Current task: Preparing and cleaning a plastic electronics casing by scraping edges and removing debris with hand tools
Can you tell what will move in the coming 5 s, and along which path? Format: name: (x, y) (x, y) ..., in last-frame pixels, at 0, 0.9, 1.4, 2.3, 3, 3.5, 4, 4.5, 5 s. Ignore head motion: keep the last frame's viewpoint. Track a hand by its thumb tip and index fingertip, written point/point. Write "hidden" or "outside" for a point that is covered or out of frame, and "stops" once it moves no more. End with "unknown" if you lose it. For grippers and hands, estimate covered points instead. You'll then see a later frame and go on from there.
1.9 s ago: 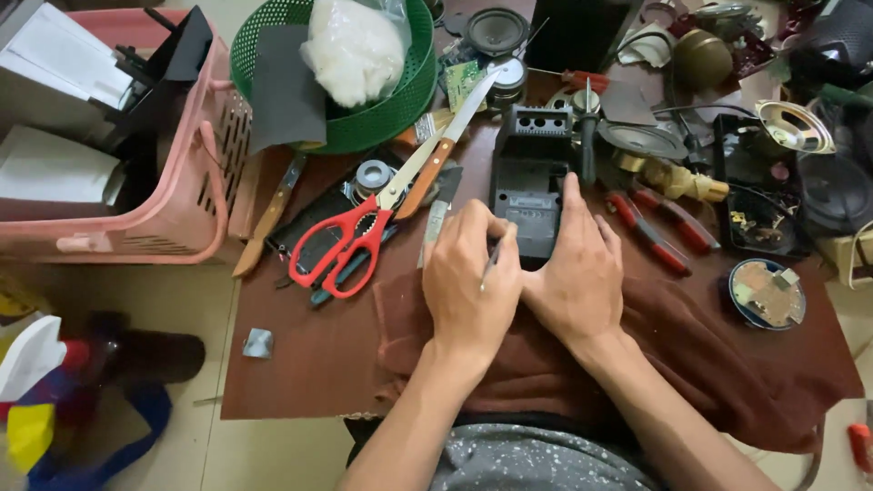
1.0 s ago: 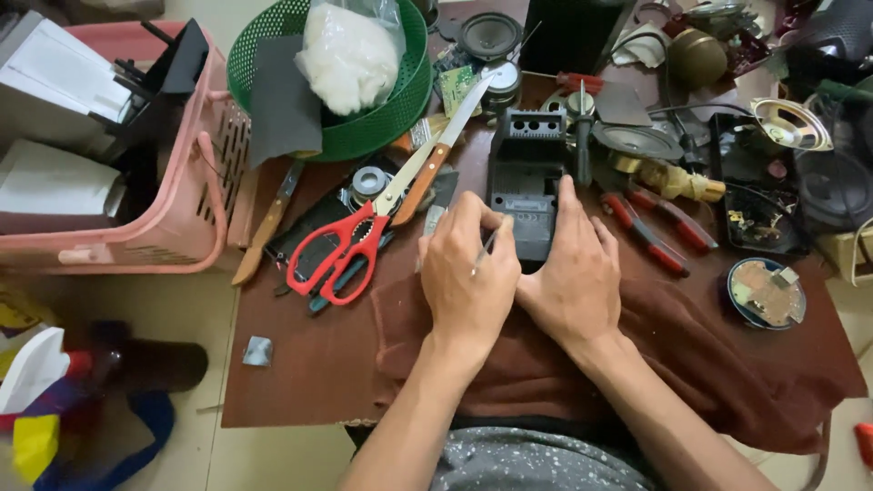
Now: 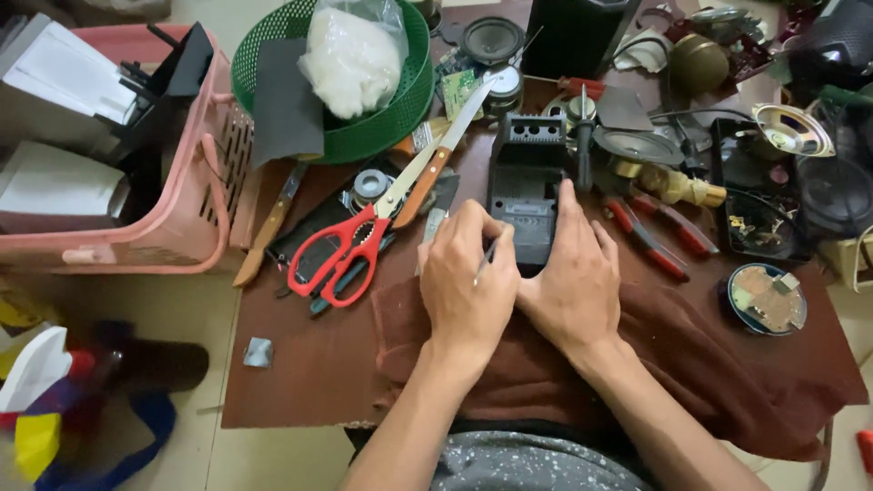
thin metal tweezers: (484, 262) (486, 258) (491, 253) (490, 274) (485, 254) (483, 256) (481, 261) (389, 246) (408, 254)
left hand: (507, 234)/(498, 239) (506, 227)/(498, 232) (509, 223)/(501, 229) (509, 237)/(499, 244) (507, 224)/(495, 228) (505, 227)/(493, 232) (503, 232)/(493, 237) (442, 206)/(430, 232) (460, 223)/(446, 231)
right hand: (504, 256)/(567, 181) (505, 260)/(566, 181) (505, 260)/(568, 178) (503, 255)/(569, 179) (502, 261)/(567, 179) (503, 261)/(566, 179) (502, 256)/(566, 178) (478, 266)/(525, 189) (482, 264)/(504, 210)

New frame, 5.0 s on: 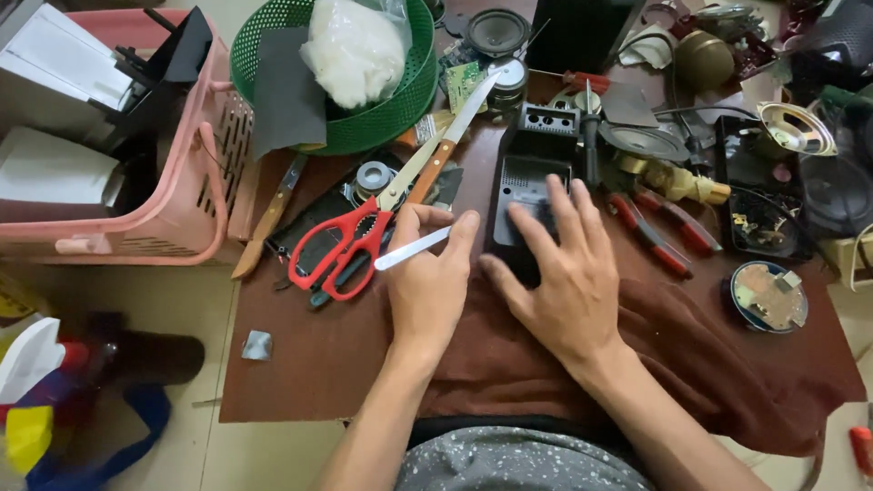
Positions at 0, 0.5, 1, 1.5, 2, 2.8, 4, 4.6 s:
black plastic casing: (535, 187) (532, 189) (532, 190) (548, 214) (563, 241) (562, 228) (561, 220) (558, 216)
thin metal tweezers: (413, 247) (438, 241) (427, 240) (401, 230) (438, 235) (470, 254) (489, 255) (484, 253)
left hand: (468, 216)/(452, 225) (478, 224)/(484, 221) (474, 222)/(473, 213) (450, 206)/(440, 217) (477, 220)/(472, 223) (504, 239)/(487, 242) (514, 234)/(503, 238) (511, 237)/(503, 236)
right hand: (488, 259)/(511, 204) (571, 179)/(606, 103) (539, 155)/(573, 96) (585, 208)/(637, 195) (505, 287)/(549, 226) (563, 261)/(645, 163) (558, 260)/(620, 190) (556, 255)/(621, 186)

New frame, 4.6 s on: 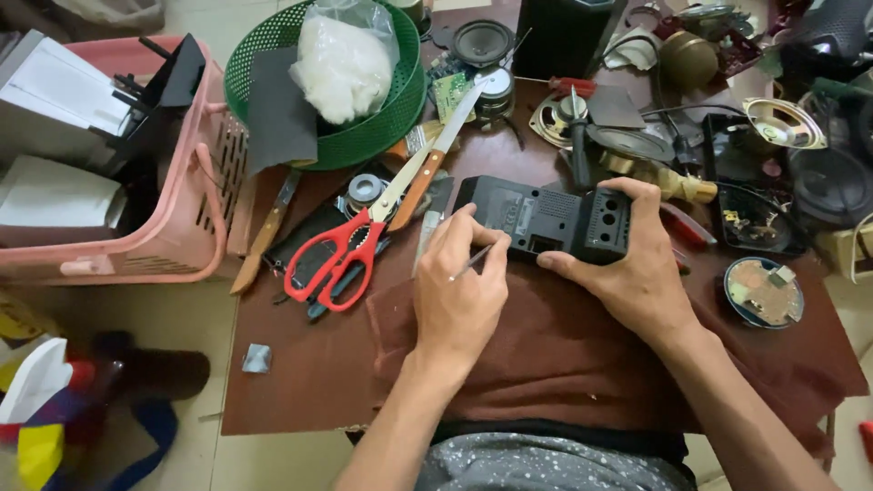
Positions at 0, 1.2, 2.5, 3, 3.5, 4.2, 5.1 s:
thin metal tweezers: (472, 261) (466, 265) (457, 257) (459, 262) (460, 267) (446, 247) (453, 256)
left hand: (498, 244)/(490, 243) (486, 232)/(480, 235) (481, 230)/(469, 243) (481, 232)/(473, 239) (480, 237)/(473, 249) (479, 227)/(467, 235) (481, 233)/(470, 239)

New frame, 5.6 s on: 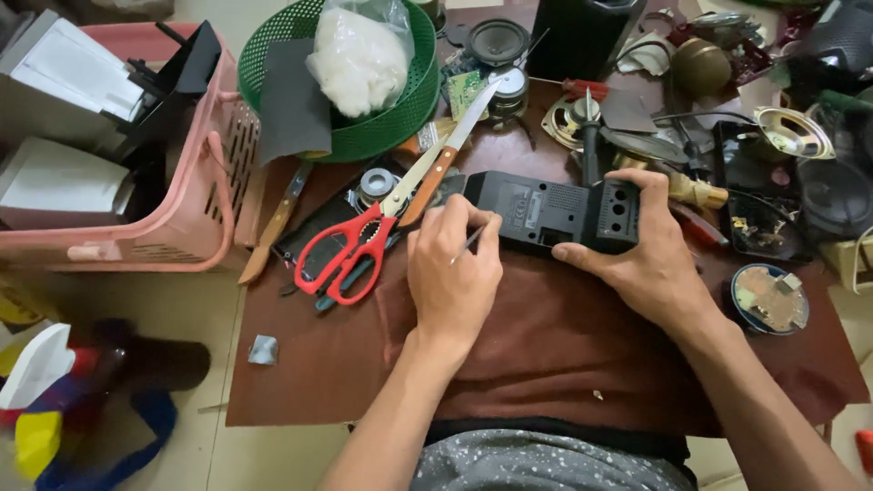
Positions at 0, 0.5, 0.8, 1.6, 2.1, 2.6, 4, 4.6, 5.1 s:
black plastic casing: (552, 214) (561, 221) (562, 220) (562, 220) (562, 220) (562, 220) (558, 220) (566, 220) (588, 224)
thin metal tweezers: (468, 243) (368, 222) (393, 215) stops
wooden-handled knife with shiny blade: (450, 149) (450, 149) (450, 149) (428, 174) (427, 241) (402, 225) (383, 274) (397, 278) (429, 283)
left hand: (492, 225)/(480, 233) (421, 244)/(396, 245) (420, 227)/(387, 215) (413, 189)/(397, 179) (375, 235)/(376, 226) (491, 217)/(490, 214) (476, 234)/(466, 245) (494, 242)/(481, 244) (513, 237)/(503, 242)
right hand: (560, 252)/(613, 183) (581, 250)/(672, 131) (523, 280)/(524, 269) (542, 260)/(537, 245) (564, 237)/(542, 237) (529, 261)/(525, 246) (660, 186)/(656, 249) (675, 183)/(627, 222) (514, 286)/(530, 229)

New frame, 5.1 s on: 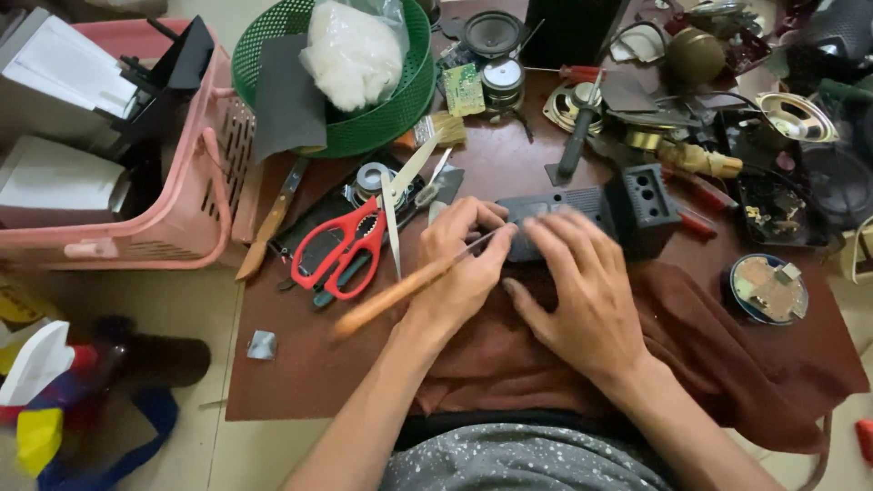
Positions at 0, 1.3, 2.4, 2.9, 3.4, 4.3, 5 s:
black plastic casing: (584, 215) (553, 203) (558, 198) stops
wooden-handled knife with shiny blade: (426, 277) (384, 250) (371, 229) (372, 230) (372, 228) (372, 229) (401, 242)
round dark grey speaker driver: (652, 120) (652, 120) (652, 120) (662, 116) (650, 75) (660, 71) (660, 71)
brass valve fitting: (689, 155) (689, 155) (689, 155) hidden hidden (715, 119) (703, 125)
red-handled pliers: (693, 199) (693, 199) (693, 199) hidden hidden (692, 146) (702, 171)
left hand: (509, 229)/(499, 234) (489, 217)/(480, 225) (489, 224)/(476, 237) (491, 226)/(476, 239) (490, 223)/(477, 236) (491, 220)/(476, 235) (509, 223)/(502, 231)
right hand: (511, 279)/(525, 221) (498, 255)/(510, 209) (629, 174)/(689, 154) (649, 131)/(676, 131) (646, 108)/(668, 75) (679, 158)/(750, 108) (605, 230)/(656, 222)

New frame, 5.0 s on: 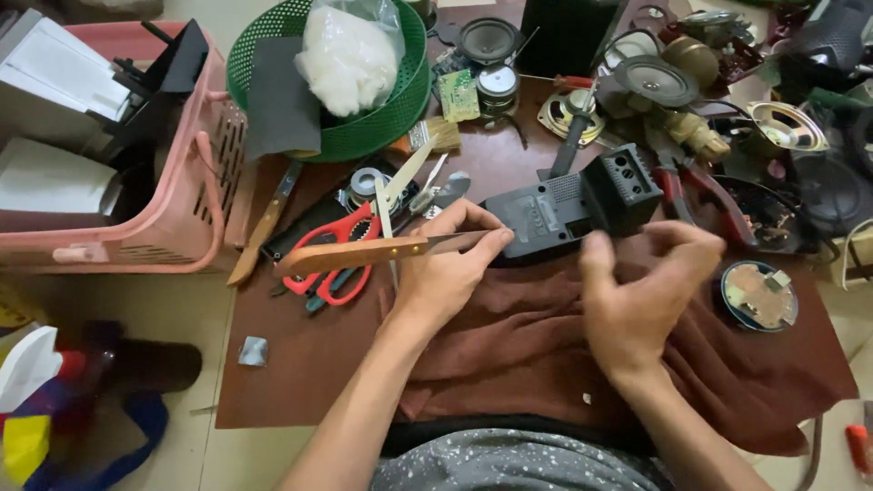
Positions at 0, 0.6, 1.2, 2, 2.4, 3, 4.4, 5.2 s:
black plastic casing: (572, 209) (570, 203) (574, 202) (572, 206) (577, 218) (543, 219) (553, 207) (550, 165)
wooden-handled knife with shiny blade: (398, 248) (416, 256) (420, 236) (426, 253) (426, 269) (423, 274) (421, 227) (365, 182)
left hand: (506, 230)/(499, 239) (510, 230)/(509, 225) (515, 228)/(510, 236) (507, 226)/(503, 235) (495, 223)/(489, 232) (483, 218)/(481, 226) (490, 190)/(488, 195) (462, 151)/(446, 154)
right hand: (603, 238)/(654, 231) (515, 255)/(553, 193) (522, 243)/(552, 200) (526, 235)/(554, 207) (679, 199)/(683, 179) (542, 270)/(616, 181) (531, 251)/(600, 198) (536, 230)/(599, 179)

